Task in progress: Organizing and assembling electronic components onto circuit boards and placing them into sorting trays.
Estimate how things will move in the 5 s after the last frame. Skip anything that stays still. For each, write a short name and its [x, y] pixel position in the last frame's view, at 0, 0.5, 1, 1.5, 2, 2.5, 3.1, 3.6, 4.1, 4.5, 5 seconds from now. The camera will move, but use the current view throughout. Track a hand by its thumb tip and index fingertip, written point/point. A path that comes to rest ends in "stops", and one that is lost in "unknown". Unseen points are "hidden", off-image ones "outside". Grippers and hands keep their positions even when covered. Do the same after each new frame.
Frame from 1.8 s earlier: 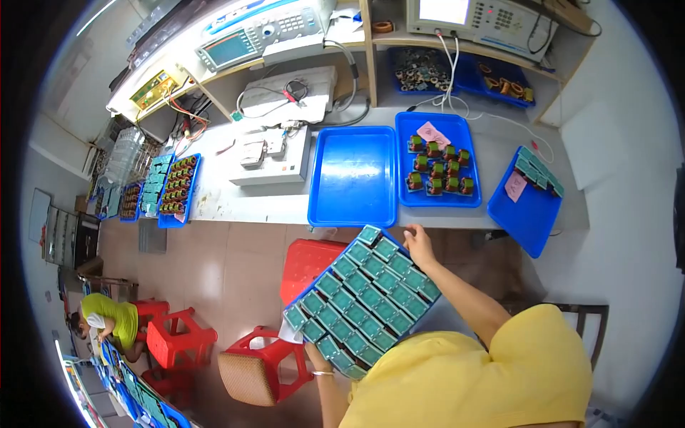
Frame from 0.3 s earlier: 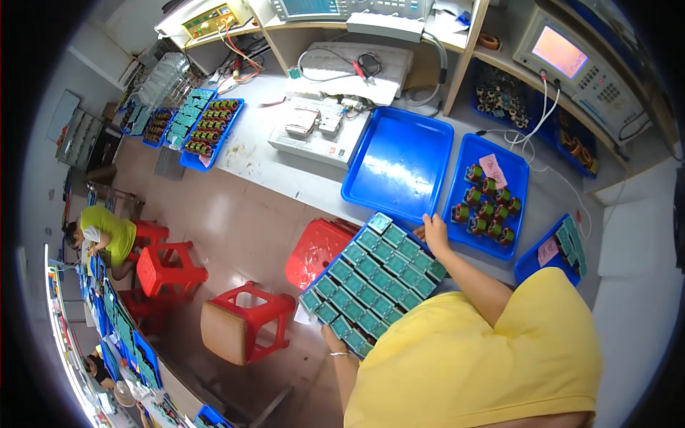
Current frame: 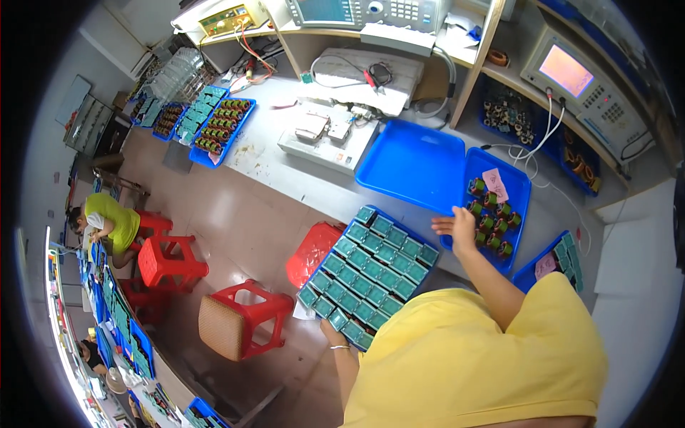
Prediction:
blue tray full of green-based coils: [367, 278] [383, 226] [406, 188] [412, 168] [412, 168] [412, 168] [412, 168] hidden hidden hidden hidden
blue plastic sorting tray: [413, 167] [501, 186] [596, 250] [569, 278] [387, 282] [339, 382] [205, 373] [171, 383] stops
red stool with brown cushion: [240, 322] [240, 322] [240, 322] [240, 322] [240, 322] [240, 322] [240, 322] [240, 322] [211, 326] [235, 359] [235, 359]
left hand: [325, 310]/[335, 306] [346, 262]/[354, 258] [371, 226]/[382, 232] [437, 241]/[449, 263] [359, 310]/[361, 298] [330, 401]/[334, 392] [259, 427]/[260, 420] outside/[242, 425] [228, 404]/[231, 398] [215, 401]/[217, 396] [218, 410]/[221, 410]
right hand: [454, 206]/[448, 210] [561, 246]/[548, 247] [607, 333]/[599, 328] [570, 365]/[564, 355] [473, 300]/[466, 292] [377, 344]/[375, 347] [224, 332]/[223, 329] [162, 346]/[166, 347] [203, 320]/[200, 316] [208, 320]/[209, 317] [186, 379]/[189, 382]

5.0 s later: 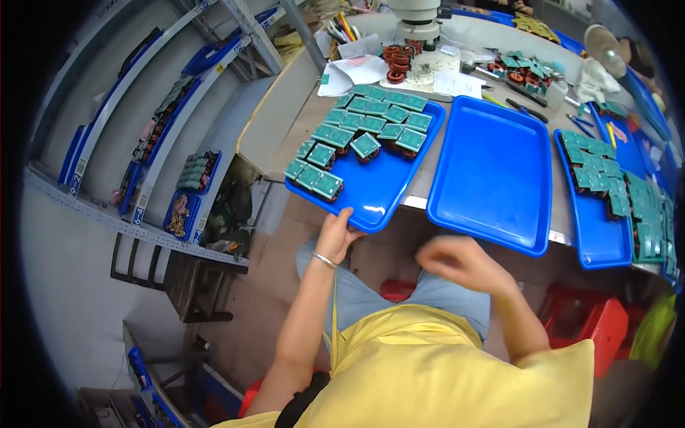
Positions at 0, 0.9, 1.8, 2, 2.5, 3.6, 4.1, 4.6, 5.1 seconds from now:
copper coil on green board: [329, 187] [378, 202] [400, 202] [425, 198] [546, 128] stops
copper coil on green board: [309, 178] [309, 178] [309, 178] [309, 178] [338, 190] [403, 219] [508, 125] [526, 125] [525, 122]
copper coil on green board: [295, 169] [295, 169] [295, 169] [295, 169] [295, 169] [295, 169] [307, 196] [309, 185] [345, 199]
left hand: [351, 208]/[357, 204] [385, 231]/[356, 191] [405, 227]/[387, 186] [412, 224]/[401, 181] [344, 209]/[342, 179] [367, 176]/[424, 215] [315, 208]/[295, 191] [308, 192]/[308, 184] [314, 172]/[371, 167]
right hand: [430, 267]/[427, 256] [389, 223]/[379, 183] [415, 233]/[400, 180] [437, 219]/[424, 177] [545, 139]/[541, 118] [424, 230]/[384, 202] [516, 141]/[509, 111] [531, 134]/[521, 111] [479, 143]/[467, 113]

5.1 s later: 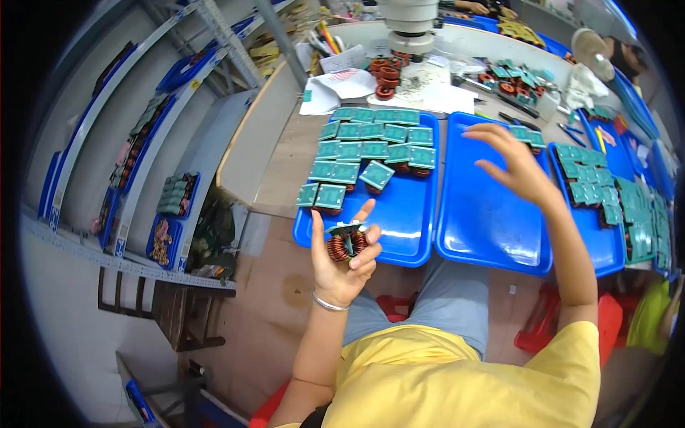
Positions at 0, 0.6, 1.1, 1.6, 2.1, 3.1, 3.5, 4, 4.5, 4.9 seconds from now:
copper coil on green board: [346, 241] [451, 250] [501, 134] [508, 131] stops
copper coil on green board: [376, 177] [376, 177] [378, 175] [410, 161] [450, 190] [484, 130] [489, 127] stops
copper coil on green board: [398, 155] [398, 155] [398, 155] [398, 155] [398, 155] [403, 154] [418, 152] [455, 177] [456, 198] [475, 148]
left hand: [309, 212]/[370, 202] [384, 226]/[414, 228] [388, 189]/[373, 163] [405, 163]/[399, 152] [415, 155]/[473, 180] [418, 176]/[423, 148] [417, 173]/[424, 138] [414, 146]/[458, 162] [423, 154]/[487, 180] [430, 162]/[432, 156]
right hand: [482, 168]/[469, 137] [471, 255]/[448, 228] [505, 145]/[495, 121] [491, 148]/[477, 115] [480, 201]/[458, 153] [483, 144]/[474, 119] [475, 162]/[466, 130] [462, 200]/[458, 153] [477, 206]/[450, 172] [469, 166]/[464, 132]

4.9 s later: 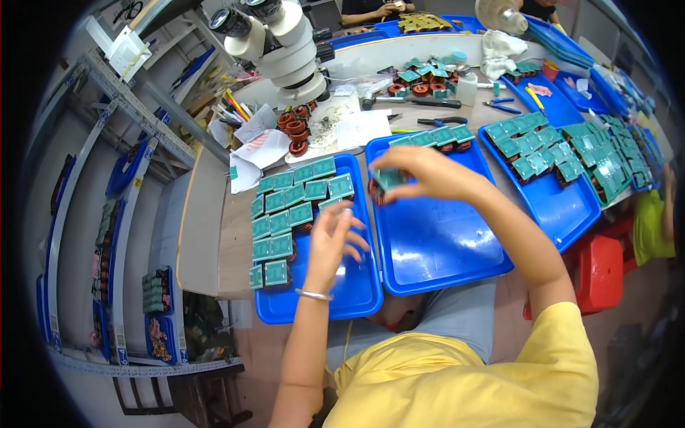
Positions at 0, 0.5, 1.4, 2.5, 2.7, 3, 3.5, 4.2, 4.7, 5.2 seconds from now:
copper coil on green board: [386, 184] [379, 151] stops
copper coil on green board: [331, 205] [333, 214] [386, 239] [470, 152] stops
copper coil on green board: [340, 187] [340, 187] [340, 187] [339, 187] [341, 188] [370, 203] [401, 209] [434, 222] [416, 224] [345, 202]
left hand: [348, 214]/[352, 204] [342, 229]/[322, 202] [343, 217]/[402, 237] [345, 202]/[333, 176] [347, 202]/[336, 174] [364, 217]/[359, 176] [411, 234]/[391, 178] [317, 222]/[308, 190] [310, 234]/[308, 203] [312, 239]/[301, 210]
right hand: [388, 202]/[372, 170] [376, 164]/[369, 139] [403, 247]/[372, 219] [477, 166]/[465, 142] [478, 167]/[468, 140] [458, 180]/[445, 147] [412, 231]/[401, 182] [446, 236]/[421, 201] [426, 233]/[400, 208] [356, 213]/[332, 201]

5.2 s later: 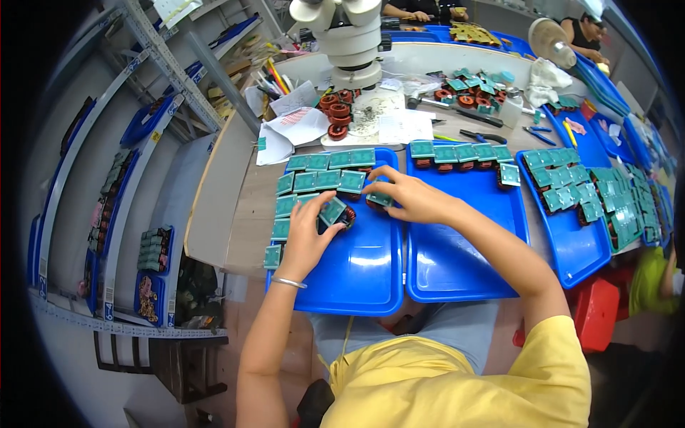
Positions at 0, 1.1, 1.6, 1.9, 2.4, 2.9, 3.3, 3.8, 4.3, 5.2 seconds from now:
copper coil on green board: [380, 197] [374, 222] stops
copper coil on green board: [337, 213] [391, 280] [492, 175] [488, 169] [490, 175] stops
copper coil on green board: [296, 257] [296, 257] [299, 254] [297, 260] [328, 286] [391, 290] [397, 330] [436, 321] [469, 192] [470, 175]
copper coil on green board: [273, 257] [273, 257] [273, 257] [273, 257] [273, 257] [273, 257] [273, 257] [273, 257] [286, 260] [301, 256]
left hand: [339, 227]/[333, 196] [345, 221]/[415, 230] [306, 270]/[299, 234] [306, 275]/[294, 244] [335, 301]/[321, 258] [362, 304]/[378, 281] [366, 329]/[406, 308] [408, 303]/[443, 302] [316, 264]/[297, 249] [259, 250]/[299, 227]
right hand: [390, 210]/[367, 193] [414, 285]/[378, 255] [494, 187]/[486, 163] [489, 184]/[484, 159] [404, 270]/[392, 246] [393, 299]/[405, 286] [441, 339]/[437, 320] [453, 336]/[425, 304] [472, 209]/[467, 179] [404, 228]/[389, 202]

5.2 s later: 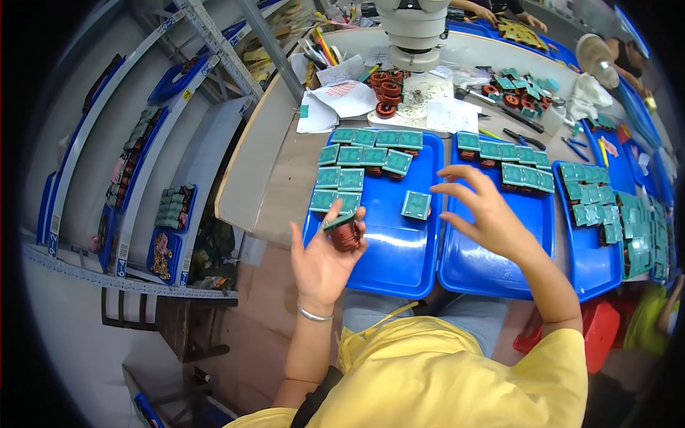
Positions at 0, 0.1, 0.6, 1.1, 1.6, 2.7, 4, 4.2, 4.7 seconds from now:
copper coil on green board: [342, 230] [350, 240] [409, 293] [471, 239] [466, 258] [471, 252] [417, 259] [422, 244] [431, 294]
thin yellow-green hand tool: [491, 135] [491, 135] [491, 135] [491, 135] [491, 135] [491, 135] [491, 135] [491, 135] [485, 192]
left hand: [303, 219]/[344, 200] [307, 213]/[366, 201] [366, 229]/[433, 259] [448, 253]/[447, 219] [450, 262]/[448, 236] [352, 216]/[324, 195] [440, 277]/[419, 238] [448, 266]/[418, 219] [441, 322]/[427, 255]
right hand: [450, 217]/[441, 190] [435, 226]/[421, 197] [435, 300]/[404, 276] [481, 261]/[487, 216] [475, 279]/[483, 232] [479, 278]/[482, 223] [484, 135]/[489, 132] [490, 114]/[493, 111] [501, 195]/[505, 193]

